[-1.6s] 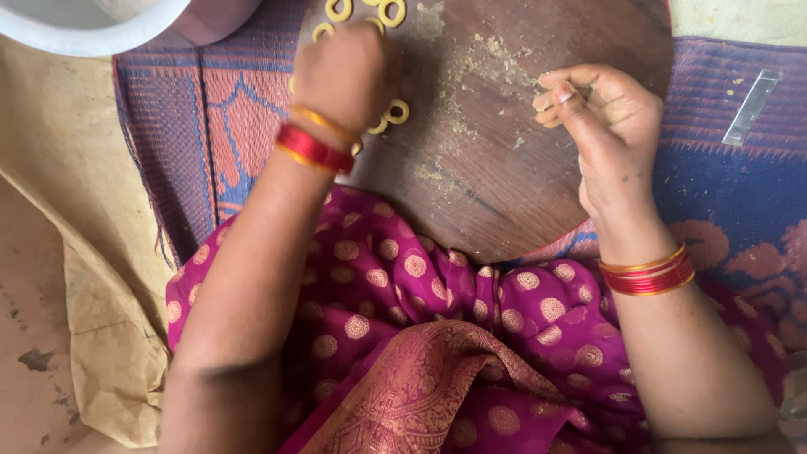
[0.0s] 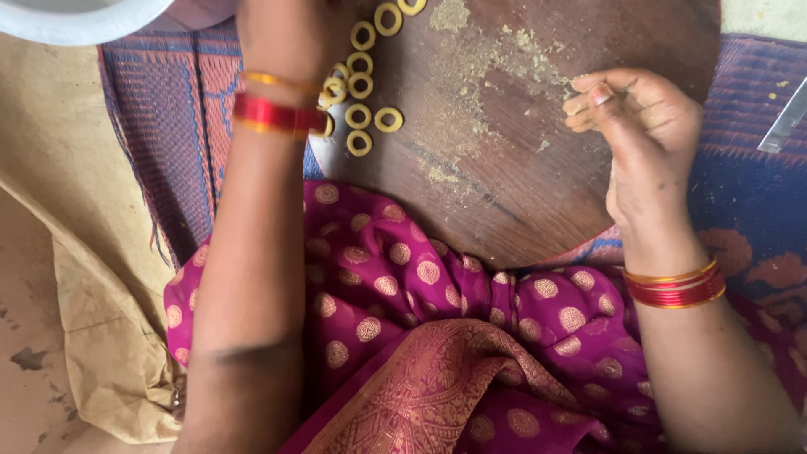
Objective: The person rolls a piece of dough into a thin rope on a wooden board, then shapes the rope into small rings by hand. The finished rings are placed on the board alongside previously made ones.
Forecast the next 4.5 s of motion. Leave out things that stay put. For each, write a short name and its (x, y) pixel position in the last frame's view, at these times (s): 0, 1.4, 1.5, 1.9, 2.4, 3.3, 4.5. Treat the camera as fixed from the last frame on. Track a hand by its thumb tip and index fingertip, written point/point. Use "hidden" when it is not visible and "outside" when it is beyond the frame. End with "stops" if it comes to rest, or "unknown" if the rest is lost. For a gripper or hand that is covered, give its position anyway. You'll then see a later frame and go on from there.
yellow dough ring: (359, 143) (359, 143) (359, 143) (359, 143) (367, 149) (390, 55) (390, 55)

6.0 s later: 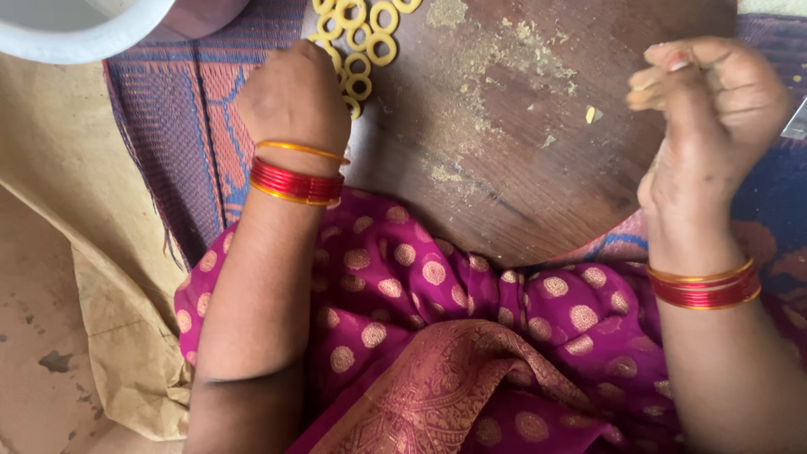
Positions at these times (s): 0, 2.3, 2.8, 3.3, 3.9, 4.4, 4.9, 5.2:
large yellow dough log: hidden outside (475, 216) outside outside (506, 446) outside (561, 237)
left hand: (311, 84)/(307, 74) outside (262, 120)/(229, 70) outside outside outside outside (638, 427)/(576, 298)
right hand: (665, 62)/(661, 62) outside (510, 258)/(504, 234) outside outside outside/(638, 443) outside (751, 272)/(669, 202)

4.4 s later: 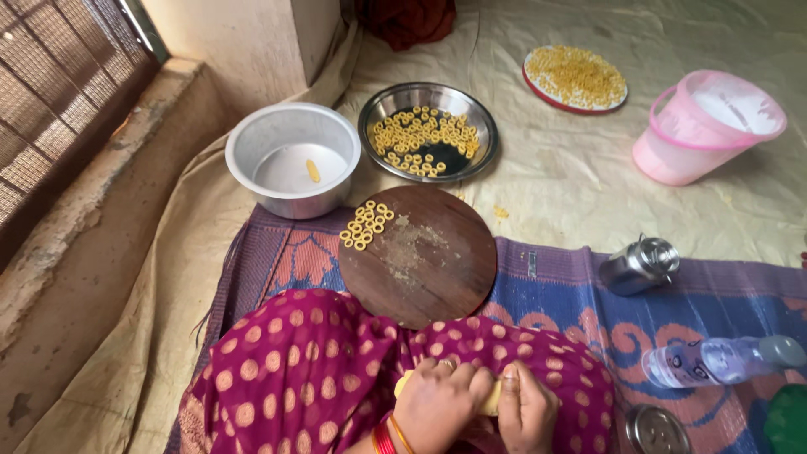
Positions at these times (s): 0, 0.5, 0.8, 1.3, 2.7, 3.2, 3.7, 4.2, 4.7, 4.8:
large yellow dough log: (454, 392) (476, 364) (463, 283) (442, 290) (406, 281) (407, 295) (332, 205) (345, 208) stops
small yellow dough piece: hidden hidden hidden hidden (461, 292) (443, 306) (445, 311) (447, 311) (460, 285) (481, 287)
left hand: (480, 397)/(479, 377) (483, 371)/(486, 366) (481, 299)/(468, 297) (453, 300)/(443, 292) (423, 288)/(403, 280) (413, 280)/(414, 287) (331, 224)/(317, 213) (329, 228)/(323, 222) (456, 284)/(448, 281) (473, 286)/(462, 278)
right hand: (509, 371)/(501, 378) (480, 343)/(484, 330) (481, 259)/(477, 267) (480, 260)/(455, 276) (466, 290)/(458, 286) (438, 311)/(438, 295) (447, 304)/(446, 299) (441, 313)/(443, 301) (479, 255)/(468, 244) (507, 255)/(485, 238)

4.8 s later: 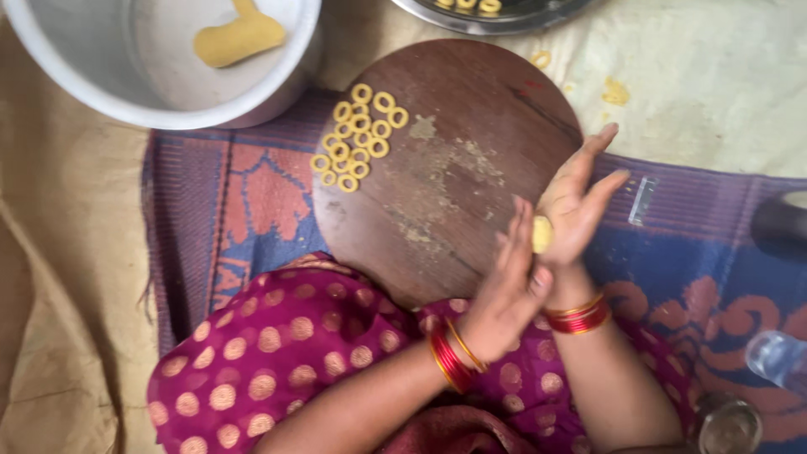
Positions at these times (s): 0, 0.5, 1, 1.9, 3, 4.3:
small yellow dough piece: (541, 235) (532, 239) (525, 243) (517, 254) (432, 237) (548, 234)
left hand: (527, 249)/(507, 186) (524, 250)/(516, 189) (520, 237)/(510, 181) (510, 246)/(485, 196) (424, 195)/(427, 146) (540, 259)/(522, 199)
right hand: (620, 178)/(573, 101) (605, 210)/(542, 148) (582, 203)/(522, 151) (544, 228)/(527, 163) (556, 227)/(516, 164) (600, 198)/(524, 146)

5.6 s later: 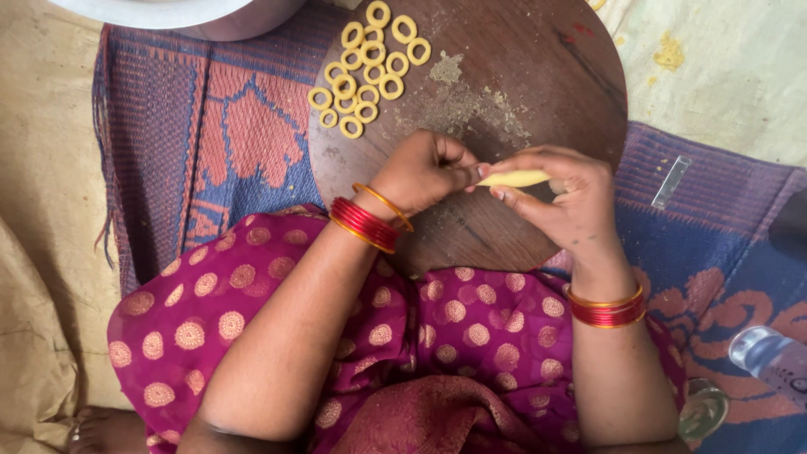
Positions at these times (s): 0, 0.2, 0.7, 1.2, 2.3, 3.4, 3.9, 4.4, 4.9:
small yellow dough piece: (512, 179) (521, 179) (525, 157) (469, 161) (469, 161) (469, 161) (470, 148) (547, 199) (578, 221)
tapered yellow dough piece: hidden hidden (430, 104) (425, 136) (570, 93) (583, 98) (589, 103) stops
left hand: (484, 175)/(475, 183) (481, 181)/(476, 178) (434, 112)/(434, 101) (436, 84)/(440, 119) (428, 92)/(424, 93) (423, 86)/(418, 92) (417, 83)/(446, 103) (541, 206)/(536, 154) (569, 256)/(553, 175)
right hand: (499, 190)/(500, 166) (500, 186)/(498, 171) (537, 158)/(530, 149) (513, 151)/(491, 144) (573, 112)/(603, 67) (558, 126)/(588, 96) (469, 164)/(477, 139) (620, 140)/(600, 80) (649, 178)/(652, 109)

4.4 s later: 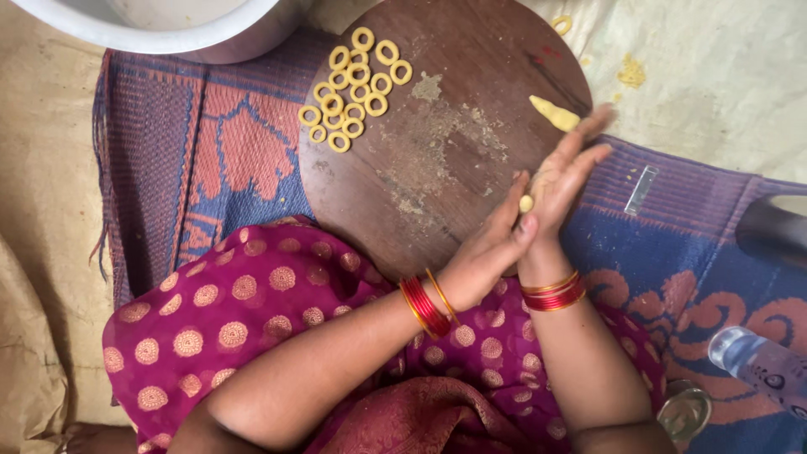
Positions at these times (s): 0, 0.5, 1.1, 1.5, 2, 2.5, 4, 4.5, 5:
small yellow dough piece: (526, 204) (555, 224) (552, 226) (550, 227) (547, 228) (553, 235) (534, 245) (537, 230) (552, 232)
left hand: (519, 210)/(517, 163) (548, 258)/(533, 183) (497, 192)/(489, 129) (547, 240)/(540, 176) (538, 243)/(525, 181) (523, 229)/(513, 176) (520, 231)/(494, 172) (527, 216)/(500, 162) (521, 230)/(514, 171)
right hand: (589, 147)/(573, 94) (617, 182)/(620, 119) (580, 193)/(540, 123) (624, 167)/(558, 118) (635, 161)/(597, 109) (624, 169)/(596, 104) (600, 171)/(542, 105) (575, 174)/(536, 127) (588, 170)/(565, 111)

